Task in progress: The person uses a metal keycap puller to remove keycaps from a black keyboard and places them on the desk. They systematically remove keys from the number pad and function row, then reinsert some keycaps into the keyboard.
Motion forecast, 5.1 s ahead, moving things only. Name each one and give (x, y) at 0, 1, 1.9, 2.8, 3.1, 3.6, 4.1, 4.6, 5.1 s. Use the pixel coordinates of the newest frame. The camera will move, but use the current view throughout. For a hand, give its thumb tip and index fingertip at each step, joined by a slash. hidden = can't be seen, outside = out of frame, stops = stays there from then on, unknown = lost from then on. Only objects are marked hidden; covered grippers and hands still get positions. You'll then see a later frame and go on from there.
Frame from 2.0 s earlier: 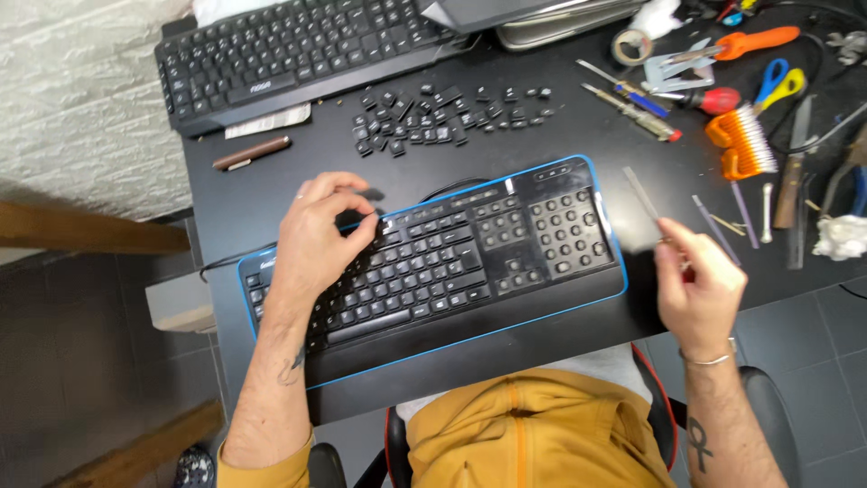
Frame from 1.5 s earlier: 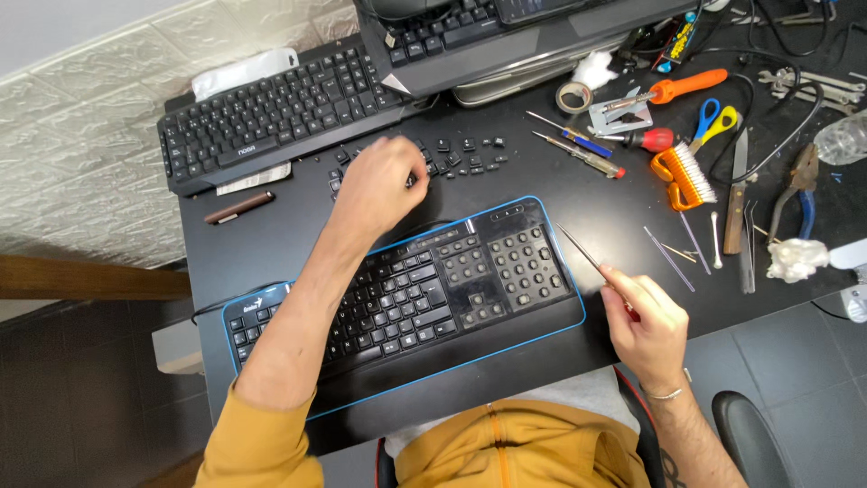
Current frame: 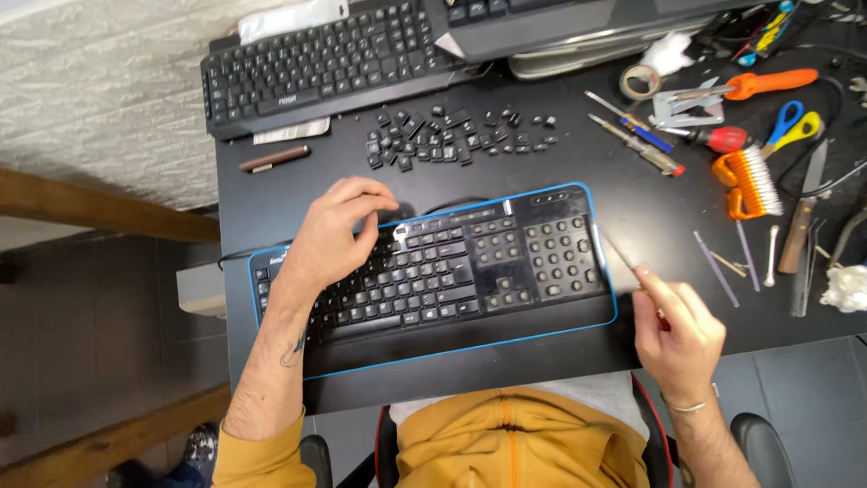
red-handled flat screwdriver: (634, 271) (404, 263) (405, 253) (639, 268) (671, 279) (655, 277) stops
small black keycap: hidden (372, 236) (372, 235) (373, 225) (379, 224) (493, 152) (539, 118) (542, 122) hidden
left hand: (374, 209)/(395, 206) (373, 249)/(376, 238) (378, 241)/(375, 238) (367, 224)/(370, 230) (375, 217)/(384, 218) (487, 158)/(502, 133) (526, 129)/(538, 115) (532, 123)/(542, 120) (474, 107)/(472, 106)
right hand: (642, 289)/(638, 271) (424, 274)/(414, 266) (442, 273)/(431, 267) (647, 284)/(643, 272) (677, 293)/(675, 278) (656, 292)/(657, 275) (655, 292)/(654, 274) (658, 292)/(658, 276) (662, 293)/(659, 277)

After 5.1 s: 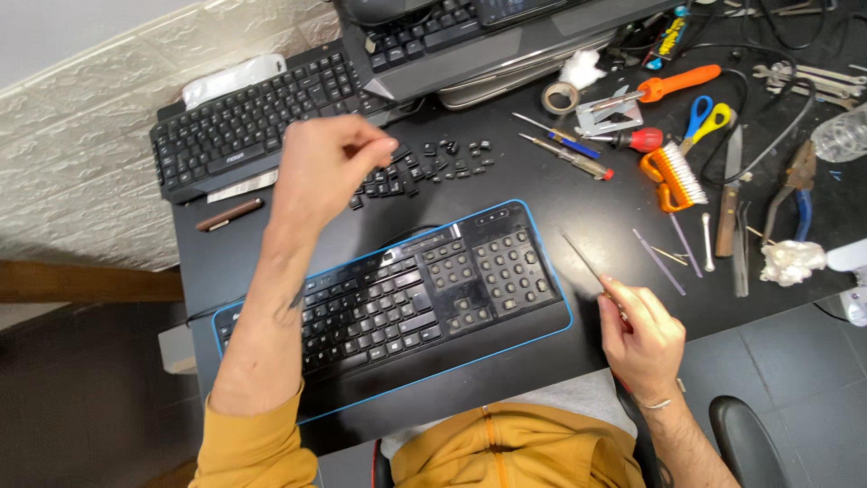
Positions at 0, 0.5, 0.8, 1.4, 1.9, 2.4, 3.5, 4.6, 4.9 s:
red-handled flat screwdriver: (599, 279) (541, 281) (380, 301) (330, 302) (334, 298) (343, 307) (599, 264) (591, 276) (588, 275)
small black keycap: hidden (326, 278) (326, 278) (326, 278) (326, 278) (322, 279) (302, 263) (452, 161) (454, 165)
left hand: (397, 150)/(396, 149) (296, 274)/(300, 257) (300, 292)/(308, 282) (317, 294)/(315, 278) (318, 291)/(315, 277) (311, 294)/(311, 279) (296, 272)/(297, 272) (453, 167)/(450, 163) (454, 168)/(453, 167)
right hand: (608, 296)/(602, 281) (557, 294)/(551, 286) (403, 309)/(385, 301) (344, 316)/(340, 306) (340, 309)/(347, 305) (355, 315)/(350, 304) (607, 280)/(603, 267) (598, 293)/(594, 277) (595, 292)/(591, 277)

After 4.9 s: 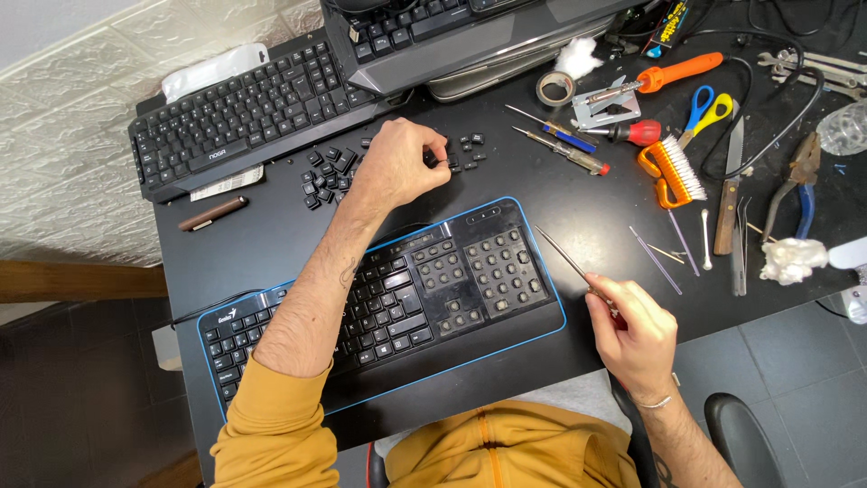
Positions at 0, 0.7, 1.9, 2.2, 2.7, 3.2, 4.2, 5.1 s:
red-handled flat screwdriver: (584, 277) (585, 277) (590, 276) (553, 266) (324, 304) (313, 309) (337, 320) (587, 270)
small black keycap: (333, 271) (333, 271) (333, 271) (333, 271) (333, 271) (333, 271) (310, 279) (387, 171)
left hand: (446, 165)/(444, 163) (430, 151)/(435, 147) (316, 241)/(304, 251) (277, 289)/(289, 275) (285, 295)/(291, 291) (285, 302)/(285, 298) (286, 297)/(287, 289) (367, 180)/(373, 184)
right hand: (591, 294)/(587, 279) (592, 294)/(587, 279) (596, 291)/(594, 279) (565, 277)/(560, 269) (345, 316)/(330, 304) (331, 327)/(321, 310) (350, 334)/(344, 319) (594, 288)/(589, 276)

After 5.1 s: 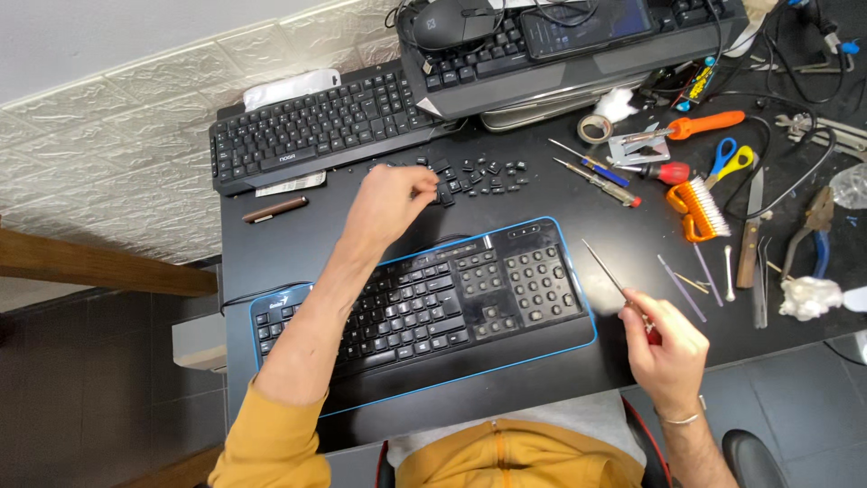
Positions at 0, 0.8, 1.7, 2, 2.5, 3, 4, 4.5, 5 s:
red-handled flat screwdriver: (622, 290) (629, 297) (628, 306) (618, 305) (650, 292) (645, 299) (538, 299) (483, 290) (476, 282)
small black keycap: (436, 188) (453, 171) hidden hidden hidden hidden hidden hidden hidden
left hand: (425, 191)/(429, 195) (457, 166)/(461, 162) (292, 337)/(285, 308) (296, 393)/(249, 378) (290, 397)/(248, 373) (284, 402)/(254, 371) (397, 295)/(398, 266) (440, 271)/(442, 258) (442, 272)/(445, 259)
right hand: (628, 307)/(624, 296) (637, 310)/(634, 297) (621, 315)/(640, 334) (608, 322)/(610, 353) (628, 309)/(616, 307) (630, 312)/(631, 341) (551, 317)/(561, 297) (503, 305)/(492, 295) (524, 305)/(504, 306)

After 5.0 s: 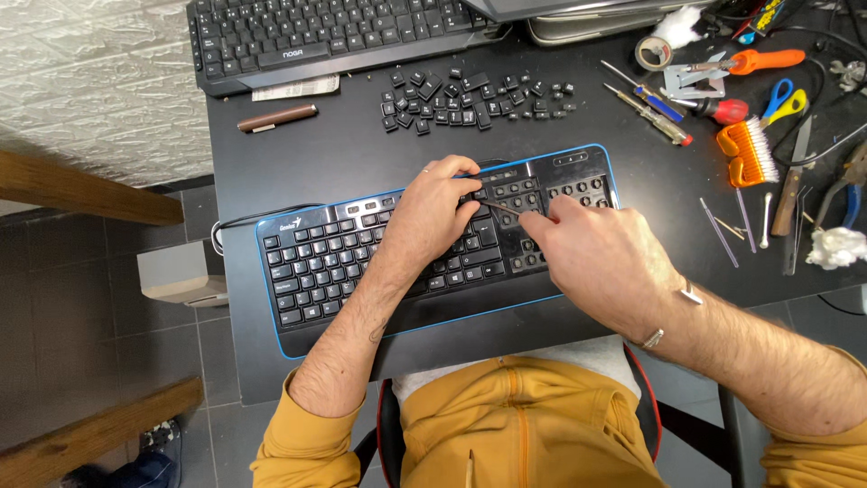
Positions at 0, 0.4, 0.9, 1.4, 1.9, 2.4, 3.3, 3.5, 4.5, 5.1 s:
red-handled flat screwdriver: (523, 214) (517, 237) (536, 247) (633, 245) (627, 252) (627, 254) (524, 241) (519, 232) (511, 242) (583, 245)
black keycap: (475, 195) (477, 189) (475, 190) (362, 104) (371, 110) stops
left hand: (475, 204)/(479, 190) (477, 204)/(480, 191) (473, 200)/(470, 189) (361, 113)/(363, 104) (365, 117)/(368, 109) (389, 137)/(408, 125) (451, 205)/(463, 193) (463, 218)/(466, 194) (462, 208)/(466, 191) (457, 201)/(457, 186)
right hand: (577, 242)/(554, 241) (547, 270)/(526, 252) (545, 270)/(538, 248) (643, 261)/(644, 245) (634, 265)/(635, 253) (631, 264)/(639, 249) (541, 255)/(532, 247) (538, 247)/(528, 238) (523, 265)/(515, 247) (584, 268)/(578, 252)

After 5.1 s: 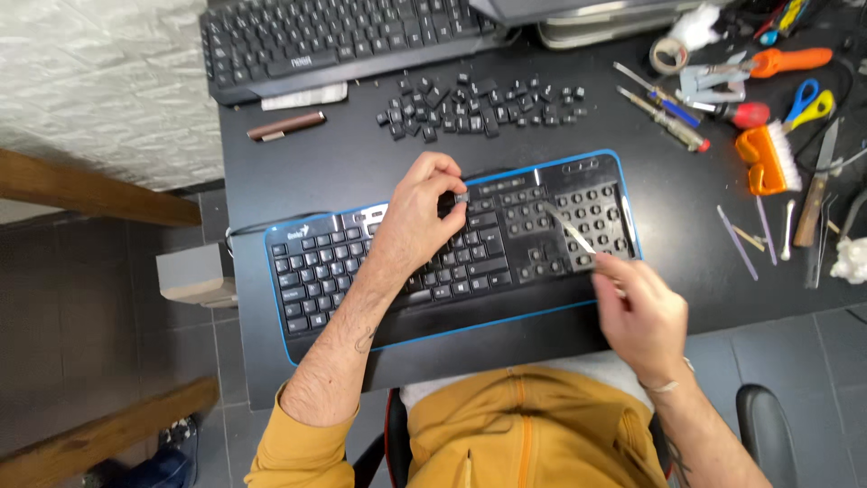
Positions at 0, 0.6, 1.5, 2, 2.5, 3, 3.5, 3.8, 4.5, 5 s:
red-handled flat screwdriver: (593, 253) (660, 249) (658, 248) (654, 252) (561, 258) (510, 237) (505, 238) (511, 248) (639, 255) (633, 263)
black keycap: (461, 198) (392, 158) (377, 132) (377, 132) (378, 131) (378, 131) (378, 131) (378, 131) (378, 131) hidden
black keycap: hidden hidden hidden hidden (457, 210) (457, 210) (457, 210) (457, 208) (445, 196) (379, 145)
left hand: (465, 209)/(464, 194) (397, 165)/(399, 156) (380, 139)/(377, 130) (409, 130)/(399, 146) (457, 222)/(461, 203) (459, 222)/(461, 204) (456, 214)/(457, 205) (454, 219)/(457, 205) (441, 195)/(439, 197) (373, 151)/(368, 146)
right hand: (595, 278)/(588, 262) (662, 265)/(661, 255) (662, 261)/(663, 251) (659, 265)/(660, 256) (578, 267)/(573, 255) (524, 246)/(521, 239) (525, 261)/(516, 247) (526, 272)/(515, 253) (648, 269)/(643, 262) (640, 276)/(636, 267)

